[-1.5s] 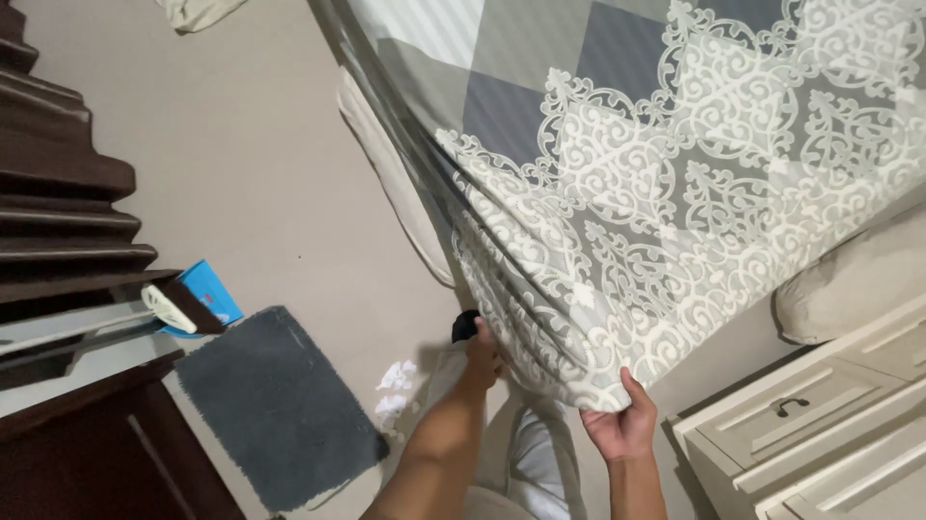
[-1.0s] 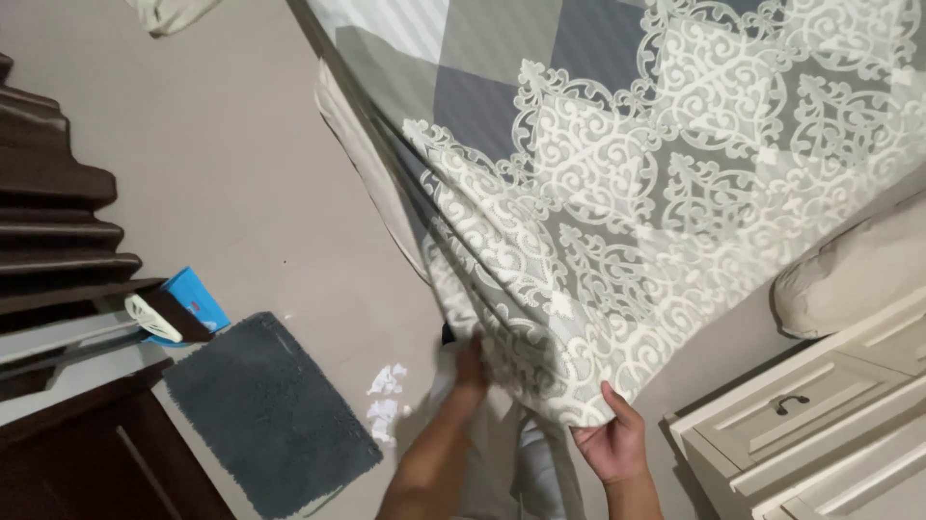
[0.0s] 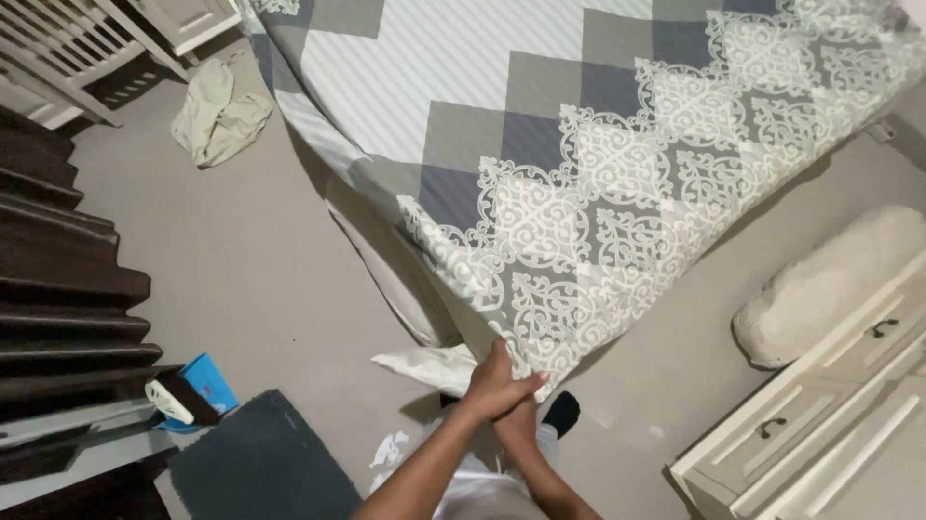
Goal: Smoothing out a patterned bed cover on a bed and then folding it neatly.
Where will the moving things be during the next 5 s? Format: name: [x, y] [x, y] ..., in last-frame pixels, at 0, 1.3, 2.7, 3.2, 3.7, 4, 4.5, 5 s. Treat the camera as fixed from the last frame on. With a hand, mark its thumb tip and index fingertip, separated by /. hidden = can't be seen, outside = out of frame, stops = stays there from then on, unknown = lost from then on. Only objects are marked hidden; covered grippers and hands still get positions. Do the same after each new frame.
grey and white patterned bed cover: [550, 144] [626, 151] [593, 174] [609, 181] [620, 201] [598, 221] [584, 251] [585, 261]
left hand: [555, 372]/[509, 345] [524, 235]/[481, 212] [598, 253]/[564, 243] [633, 345]/[611, 354] [588, 387]/[559, 408] [540, 410]/[511, 429] [509, 467]/[496, 442] [592, 493]/[589, 498]
right hand: [481, 386]/[509, 364] [619, 395]/[628, 354] [684, 277]/[684, 279] [709, 247]/[711, 252] [730, 246]/[727, 248] [746, 271]/[717, 261] [736, 272]/[721, 260] [724, 239]/[703, 228]

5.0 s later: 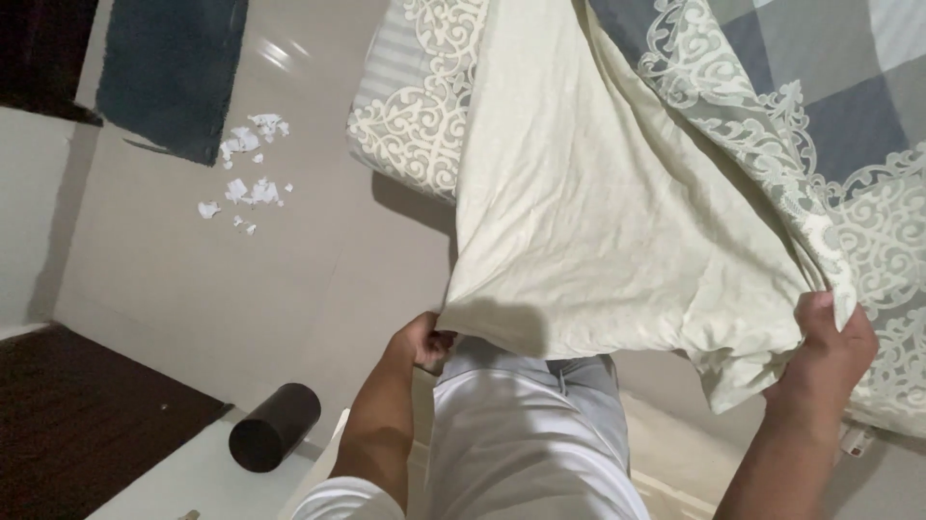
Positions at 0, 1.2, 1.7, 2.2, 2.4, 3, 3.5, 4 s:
grey and white patterned bed cover: [680, 188] [725, 192] [742, 204] [759, 204] [795, 205] [874, 205] [917, 162] outside
left hand: [449, 326]/[444, 324] [507, 320]/[492, 304] [453, 319]/[453, 328] [501, 311]/[491, 304] [586, 276]/[579, 275] [785, 202]/[766, 205] outside outside
right hand: [814, 291]/[813, 271] [872, 194]/[819, 147] outside/[911, 202] [770, 333]/[759, 332] [780, 344]/[764, 344] [831, 347]/[817, 350] [914, 358]/[919, 356] outside

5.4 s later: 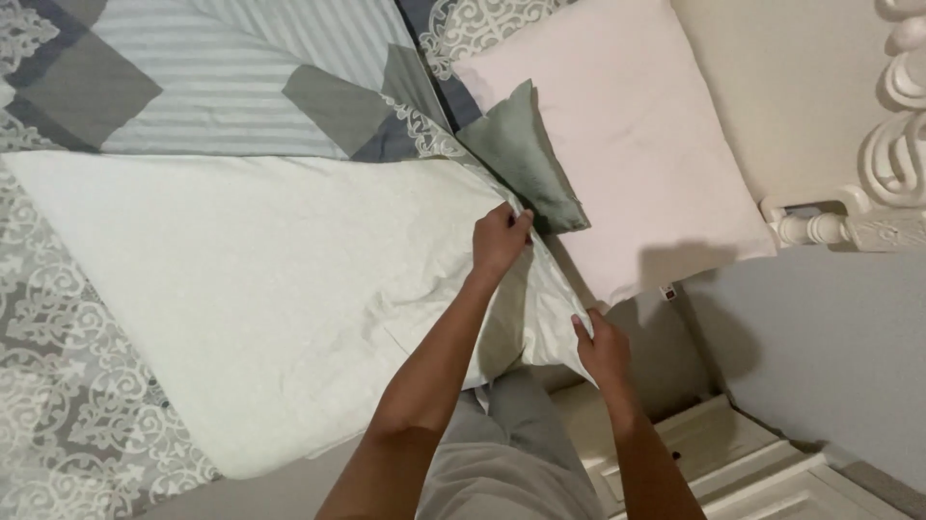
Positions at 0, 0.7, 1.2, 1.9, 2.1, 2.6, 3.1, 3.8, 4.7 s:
grey and white patterned bed cover: [289, 217] [397, 213] [436, 204] [361, 254] [334, 278] [317, 323] [347, 266] [354, 283] [325, 325]
left hand: [527, 214]/[521, 230] [684, 146]/[664, 163] [722, 156]/[707, 174] [474, 289]/[464, 282] [450, 360]/[429, 343] [286, 438]/[284, 421] [272, 447]/[271, 441] [285, 478]/[295, 464] [359, 460]/[356, 455]
right hand: [578, 316]/[581, 329] [712, 248]/[707, 267] [733, 255]/[731, 252] [524, 391]/[523, 379] [466, 410]/[470, 401] [347, 489]/[346, 458] [407, 404]/[412, 375] [467, 463]/[481, 444] [356, 497]/[353, 451]

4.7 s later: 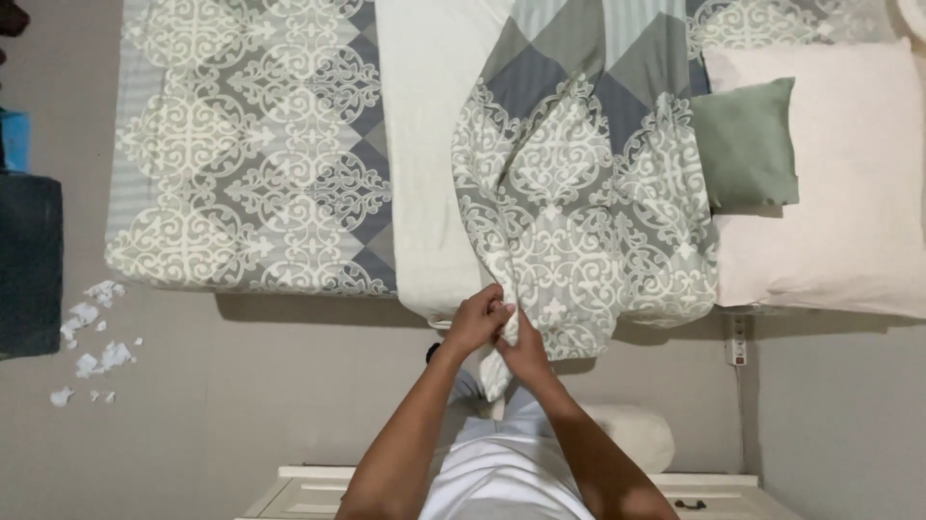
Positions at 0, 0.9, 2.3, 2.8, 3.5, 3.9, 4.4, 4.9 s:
grey and white patterned bed cover: [557, 173] [556, 149] [547, 187] [486, 167] [433, 157] [328, 202] [385, 204] [388, 181]
left hand: [512, 310]/[505, 308] [556, 277]/[567, 307] [397, 281]/[398, 274] [270, 278]/[274, 267] [196, 250]/[207, 243] [39, 277]/[54, 268] [71, 289]/[92, 279] [192, 261]/[195, 272]
right hand: [495, 340]/[505, 303] [656, 251]/[644, 255] [423, 353]/[422, 332] [362, 329]/[358, 322] [261, 303]/[262, 301] [84, 340]/[99, 324] [138, 355]/[149, 343] [235, 325]/[248, 316]

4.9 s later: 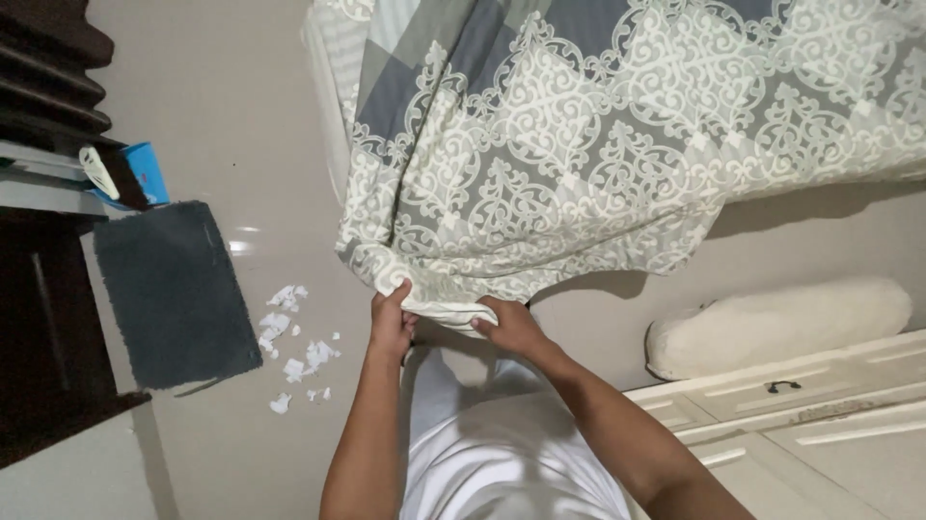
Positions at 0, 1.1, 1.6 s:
grey and white patterned bed cover: [579, 130] [457, 211] [546, 184]
left hand: [408, 276]/[410, 285] outside/[3, 468] [277, 362]/[294, 351]
right hand: [474, 320]/[473, 309] outside [379, 442]/[389, 441]

